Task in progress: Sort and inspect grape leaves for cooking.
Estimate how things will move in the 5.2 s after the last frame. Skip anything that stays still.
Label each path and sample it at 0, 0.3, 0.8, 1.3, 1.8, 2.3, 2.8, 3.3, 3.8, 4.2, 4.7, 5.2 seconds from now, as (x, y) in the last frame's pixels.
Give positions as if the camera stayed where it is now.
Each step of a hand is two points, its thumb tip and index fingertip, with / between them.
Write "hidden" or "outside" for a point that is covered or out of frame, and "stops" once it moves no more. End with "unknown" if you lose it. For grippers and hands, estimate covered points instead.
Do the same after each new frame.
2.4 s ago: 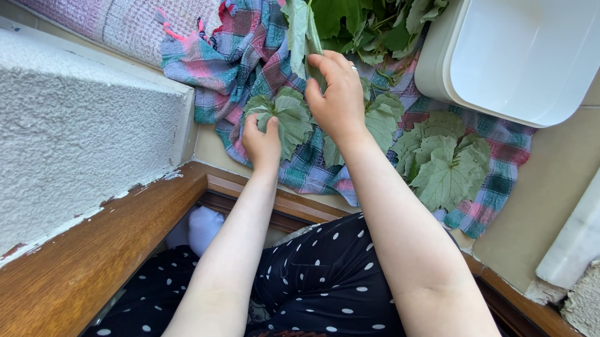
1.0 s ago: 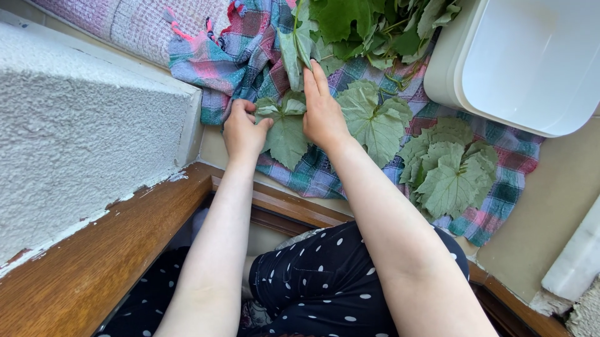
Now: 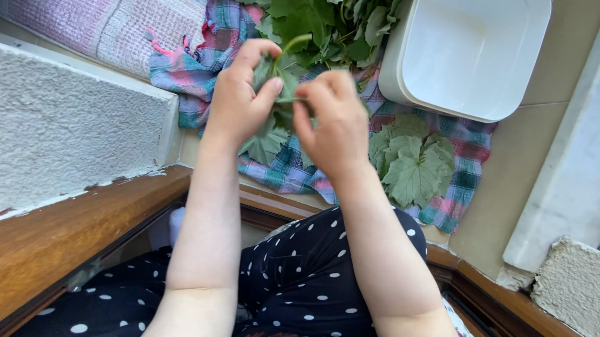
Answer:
pointed pale green grape leaf: (277, 94) (273, 128) (280, 119) (297, 122) (335, 159) (331, 132) (335, 134) (340, 132) (333, 122) stops
small serrated grape leaf: hidden hidden hidden hidden hidden hidden hidden hidden (319, 15) (319, 15) (319, 15) (312, 32)
left hand: (277, 77)/(274, 55) (285, 92)/(284, 88) (284, 92)/(282, 90) (296, 97)/(288, 84) (330, 140)/(325, 129) (316, 111)/(313, 93) (319, 109)/(324, 101) (340, 139)/(332, 102) (336, 159)/(317, 99) (322, 86)/(301, 53) (296, 55)/(295, 30) (271, 67)/(264, 51)
right hand: (300, 104)/(302, 90) (293, 88)/(297, 89) (326, 68)/(336, 65) (302, 106)/(296, 91) (349, 139)/(348, 131) (343, 121)/(350, 109) (345, 121)/(357, 106) (346, 122)/(359, 105) (365, 123)/(363, 110) (299, 96)/(308, 72) (294, 81)/(299, 59) (330, 56)/(343, 42)

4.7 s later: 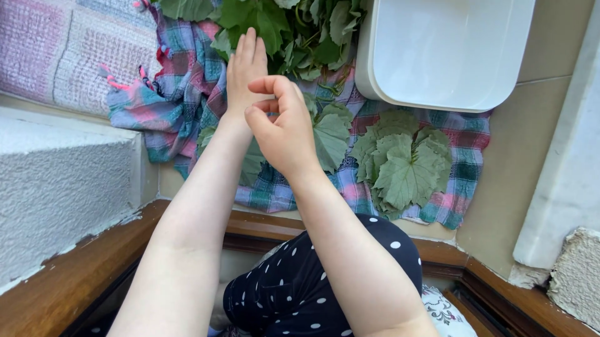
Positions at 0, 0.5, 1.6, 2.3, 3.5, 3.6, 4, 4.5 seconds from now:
small serrated grape leaf: (253, 19) (249, 67) (243, 146) (247, 162) (236, 167) (231, 164) (225, 159) (239, 160)
left hand: (264, 69)/(259, 43) (228, 95)/(216, 80) (243, 104)/(243, 107) (257, 118)/(254, 117) (229, 160)/(228, 154) (225, 163)/(219, 161) (215, 153)/(205, 148) (203, 129)/(187, 118)
right hand: (251, 111)/(253, 86) (285, 80)/(300, 59) (259, 99)/(263, 90) (266, 120)/(275, 121) (251, 148)/(240, 135) (248, 152)/(244, 137) (242, 144)/(241, 130) (242, 147)/(243, 109)

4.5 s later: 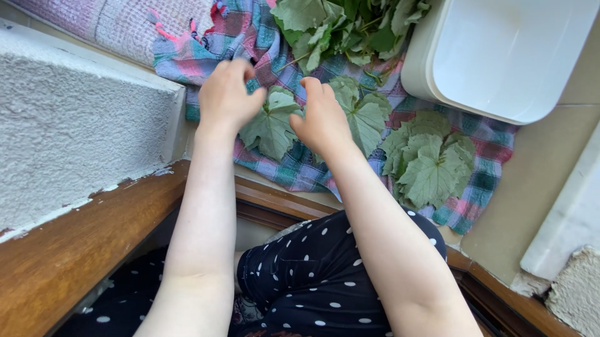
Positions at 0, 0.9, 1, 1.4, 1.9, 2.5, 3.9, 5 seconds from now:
crinkled medium grape leaf: hidden (430, 73) (436, 79) (396, 83) (408, 85) (402, 79) (375, 125) (389, 129)
left hand: (260, 94)/(246, 80) (324, 84)/(343, 30) (338, 77)/(342, 23) (324, 49)/(323, 47) (331, 48)/(326, 44) (322, 40)/(324, 35) (342, 101)/(336, 89) (373, 159)/(349, 102)
right hand: (298, 118)/(308, 80) (364, 75)/(365, 57) (369, 74)/(362, 59) (358, 84)/(350, 67) (376, 74)/(369, 61) (379, 83)/(373, 75) (381, 137)/(386, 138) (404, 131)/(404, 125)

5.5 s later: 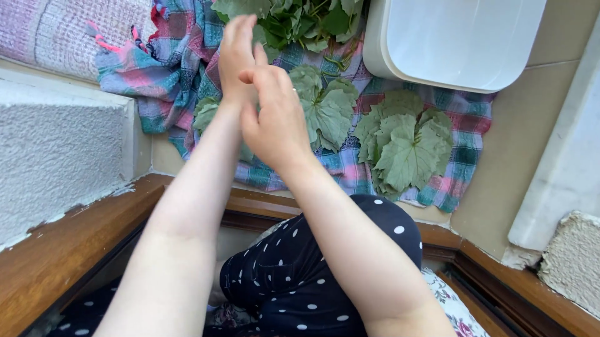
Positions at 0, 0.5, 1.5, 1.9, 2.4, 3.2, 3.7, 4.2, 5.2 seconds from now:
large green grape leaf: hidden hidden (241, 133) (261, 118) (278, 106) (275, 107) (268, 107) (259, 112) (254, 77)
right hand: (247, 103)/(245, 75) (260, 90)/(255, 76) (266, 103)/(274, 105) (279, 86)/(288, 97) (292, 65)/(297, 83) (287, 77)/(292, 92) (314, 49)/(328, 35) (252, 101)/(269, 84) (295, 67)/(287, 57)

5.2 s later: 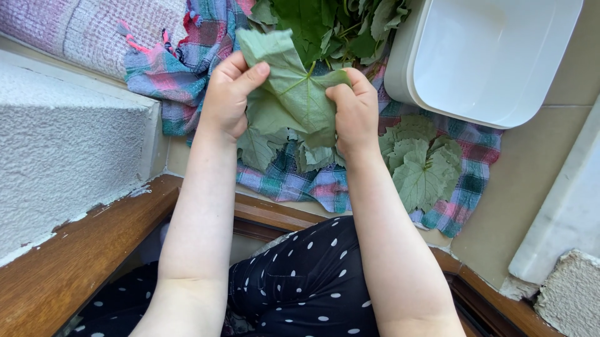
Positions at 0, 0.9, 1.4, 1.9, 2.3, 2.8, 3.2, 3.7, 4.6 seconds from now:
large green grape leaf: (292, 94) (299, 93) (298, 102) (324, 98) (468, 190) (439, 175) (437, 171) (429, 164) (432, 162)
left hand: (265, 65)/(271, 53) (270, 62)/(266, 57) (305, 57)/(290, 54) (309, 38)/(302, 42) (458, 143)/(450, 143) (424, 154)/(423, 147) (427, 151)/(426, 145) (425, 199)/(445, 163) (429, 166)/(435, 123)
right hand: (333, 87)/(327, 78) (328, 79)/(325, 61) (319, 82)/(316, 67) (353, 79)/(361, 66) (487, 172)/(497, 163) (458, 168)/(473, 160) (410, 171)/(450, 161) (402, 172)/(443, 161) (397, 171)/(443, 160)

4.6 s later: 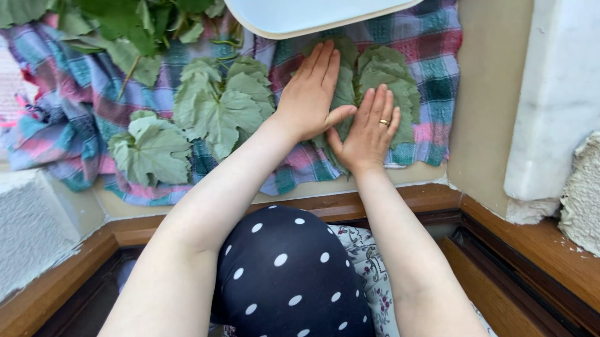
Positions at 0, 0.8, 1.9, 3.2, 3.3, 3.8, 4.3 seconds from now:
large green grape leaf: (352, 103) (347, 125) stops
small curled grape leaf: hidden hidden hidden outside outside outside (18, 155)
small folded pale grape leaf: hidden hidden hidden outside outside outside (6, 41)
left hand: (351, 109)/(332, 52) (206, 46)/(186, 7) unknown
right hand: (330, 127)/(376, 90) (335, 130)/(382, 89) (50, 90)/(81, 15) outside outside (20, 68)/(30, 23) (2, 148)/outside

